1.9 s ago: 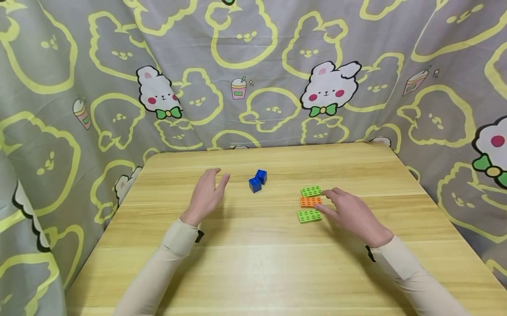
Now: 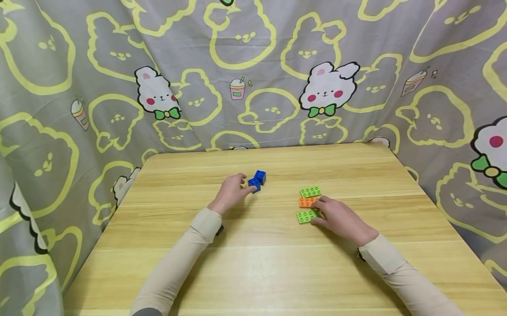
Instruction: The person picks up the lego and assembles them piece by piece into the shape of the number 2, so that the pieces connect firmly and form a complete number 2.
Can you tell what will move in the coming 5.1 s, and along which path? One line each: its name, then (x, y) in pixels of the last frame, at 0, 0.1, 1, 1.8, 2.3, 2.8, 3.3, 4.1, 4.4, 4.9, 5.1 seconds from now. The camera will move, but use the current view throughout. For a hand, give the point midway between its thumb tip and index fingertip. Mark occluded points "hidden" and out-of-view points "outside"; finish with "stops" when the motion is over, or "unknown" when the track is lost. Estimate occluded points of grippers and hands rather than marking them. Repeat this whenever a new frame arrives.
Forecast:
green lego plate: (308, 216) (307, 216) (303, 217) (295, 218) (290, 215) (283, 215) stops
blue lego brick: (254, 185) (254, 185) (254, 185) (256, 188) (260, 192) (264, 196) (269, 201) (273, 208) stops
left hand: (251, 183) (252, 183) (253, 186) (254, 188) (258, 192) (263, 196) (267, 202) (272, 208) stops
right hand: (312, 216) (311, 217) (306, 219) (296, 220) (290, 218) (285, 216) stops

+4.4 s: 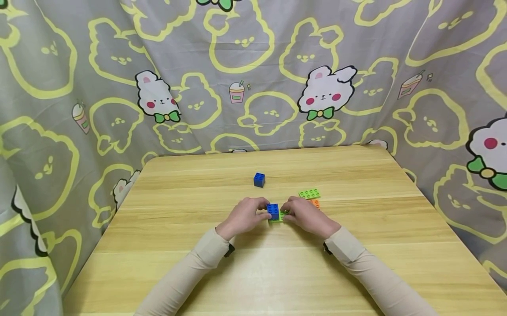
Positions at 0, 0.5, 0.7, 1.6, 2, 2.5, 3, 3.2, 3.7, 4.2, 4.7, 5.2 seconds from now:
right hand: (282, 218) (282, 218) (282, 218) (277, 209) (275, 211) stops

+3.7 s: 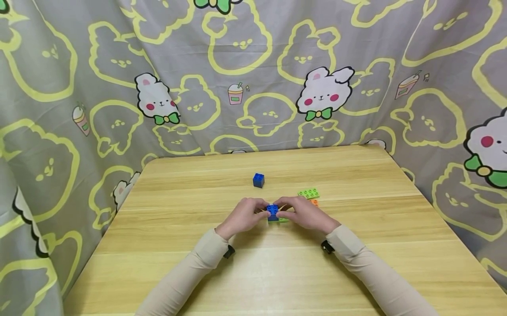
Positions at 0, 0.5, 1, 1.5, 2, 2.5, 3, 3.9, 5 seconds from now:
right hand: (274, 212) (274, 213) (274, 213) (274, 213) (274, 214) (274, 212) (274, 212) (301, 190) (314, 201)

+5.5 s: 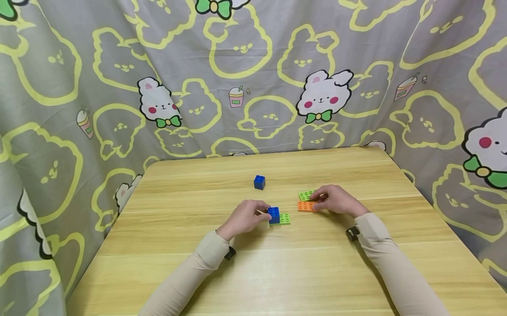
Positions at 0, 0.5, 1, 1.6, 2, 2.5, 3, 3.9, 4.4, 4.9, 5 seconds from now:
orange lego plate: (308, 206) (308, 207) (308, 207) (308, 206) (308, 206) (306, 202) (299, 197) (283, 206) (280, 207) stops
left hand: (272, 214) (272, 214) (273, 215) (272, 212) (271, 211) (270, 208) (271, 203) (275, 207) stops
right hand: (313, 205) (312, 207) (312, 207) (311, 205) (311, 204) (311, 200) (303, 196) (287, 206) (284, 209) stops

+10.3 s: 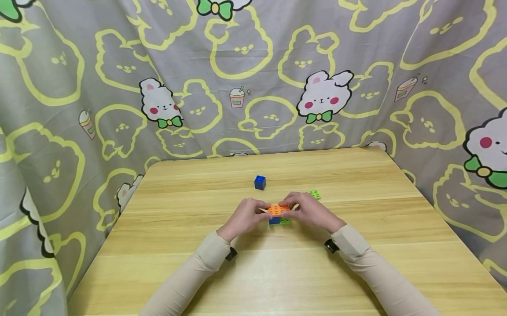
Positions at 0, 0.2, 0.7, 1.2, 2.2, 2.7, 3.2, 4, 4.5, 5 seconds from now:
blue lego brick: (260, 183) (260, 183) (260, 183) (260, 183) (260, 183) (260, 183) (260, 183) (264, 182) (269, 179) (275, 181)
right hand: (279, 213) (279, 213) (280, 213) (282, 203) (276, 167) (269, 173) (265, 181) (264, 181) (271, 177) (276, 178)

